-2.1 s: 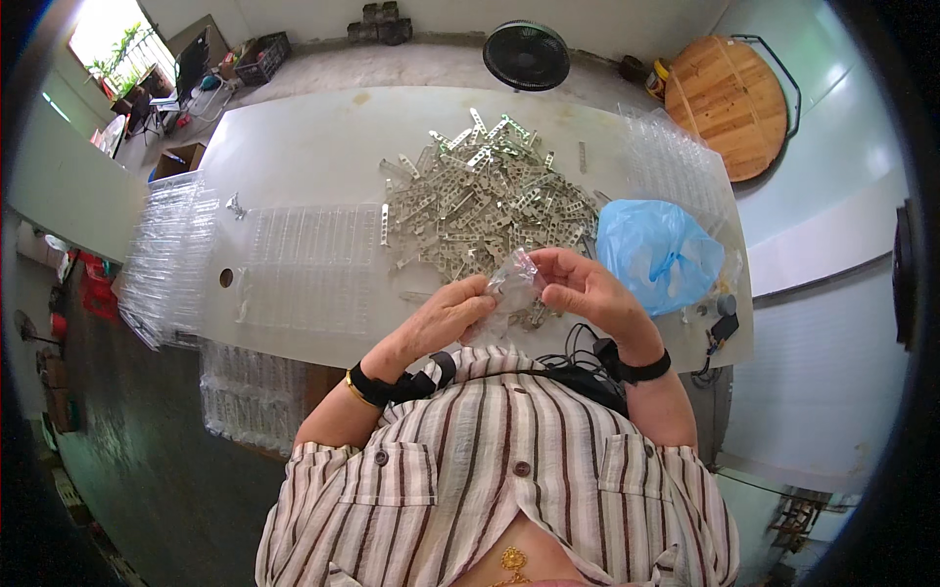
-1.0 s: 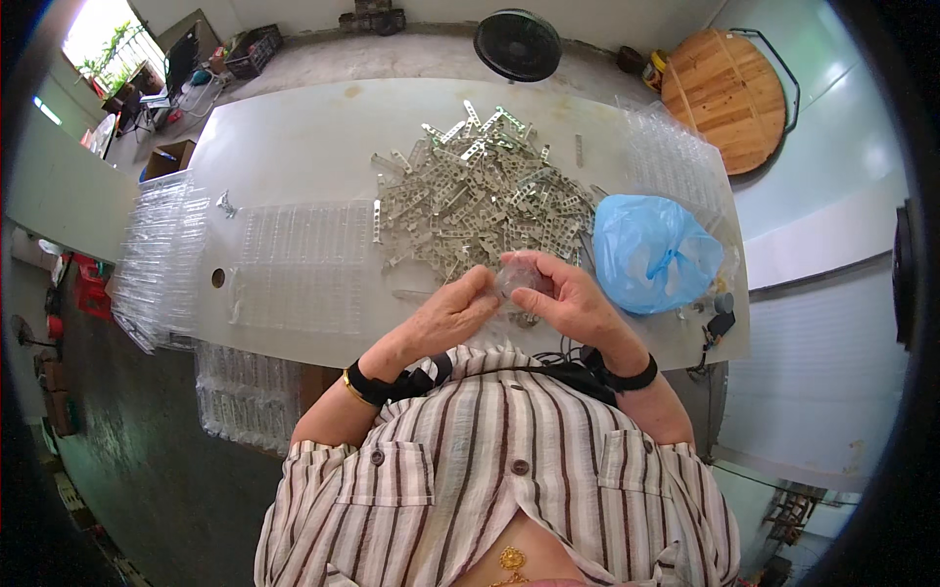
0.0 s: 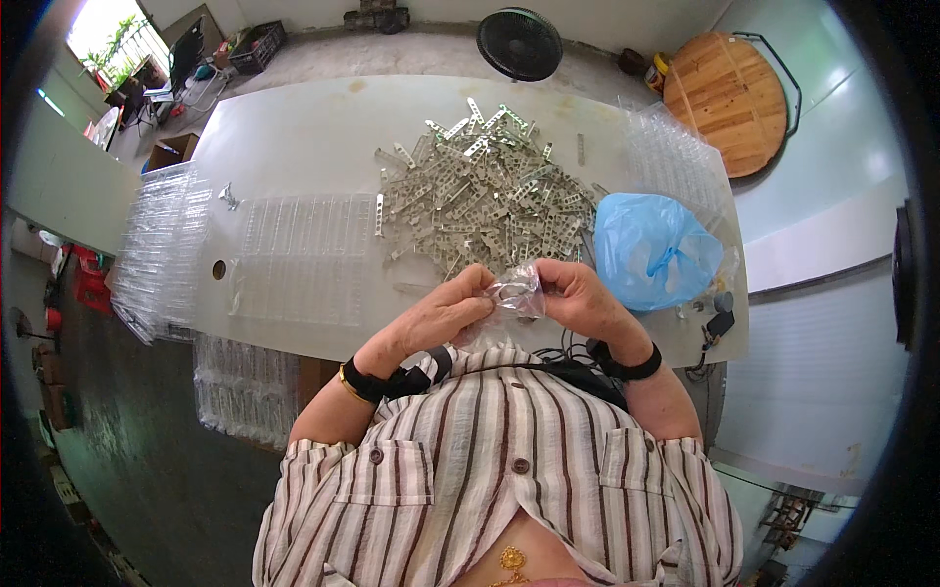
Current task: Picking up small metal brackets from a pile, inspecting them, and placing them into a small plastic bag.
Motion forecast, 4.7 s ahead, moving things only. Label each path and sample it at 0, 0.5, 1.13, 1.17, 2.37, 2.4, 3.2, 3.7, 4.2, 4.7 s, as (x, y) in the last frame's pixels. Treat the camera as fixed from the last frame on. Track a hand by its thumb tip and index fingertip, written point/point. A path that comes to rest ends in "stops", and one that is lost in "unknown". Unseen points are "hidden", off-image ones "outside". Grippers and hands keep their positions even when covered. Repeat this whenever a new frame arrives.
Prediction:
small clear plastic bag: (514, 293) (515, 296) (516, 272) (516, 271) (524, 245) (525, 245) (516, 247) (518, 248) (510, 258) (507, 253)
left hand: (490, 302)/(492, 296) (494, 303)/(504, 286) (494, 283)/(504, 269) (494, 283)/(503, 268) (482, 261)/(480, 262) (482, 262)/(480, 262) (485, 263)/(478, 269) (482, 276)/(478, 277) (461, 255)/(461, 262) (432, 247)/(443, 254)
right hand: (523, 298)/(515, 289) (523, 296)/(515, 282) (538, 274)/(536, 262) (537, 274)/(535, 261) (568, 231)/(567, 233) (565, 232)/(565, 233) (556, 243)/(555, 247) (555, 245)/(557, 248) (554, 255)/(556, 258) (572, 248)/(566, 253)

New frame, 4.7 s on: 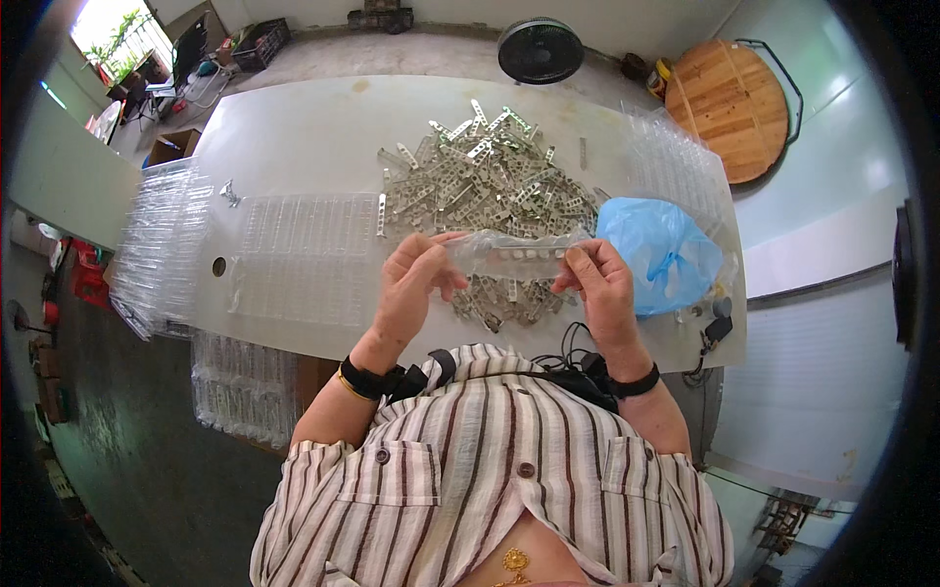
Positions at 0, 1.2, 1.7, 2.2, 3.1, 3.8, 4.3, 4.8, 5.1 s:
small clear plastic bag: (511, 255) (517, 266) (510, 270) (518, 266) (508, 266) (229, 231) (248, 209) (254, 217) (255, 220)
left hand: (437, 248)/(448, 255) (470, 266)/(471, 255) (457, 271)/(454, 272) (494, 289)/(495, 265) (494, 283)/(491, 278) (236, 245)/(236, 249) (255, 227)/(256, 229) (261, 236)/(261, 235) (260, 238)/(259, 239)
right hand: (576, 251)/(570, 256) (569, 257)/(566, 262) (564, 259)/(561, 264) (541, 272)/(543, 272) (534, 268)/(532, 261) (445, 250)/(446, 239) (409, 254)/(417, 247) (409, 264)/(415, 258) (408, 269)/(416, 266)

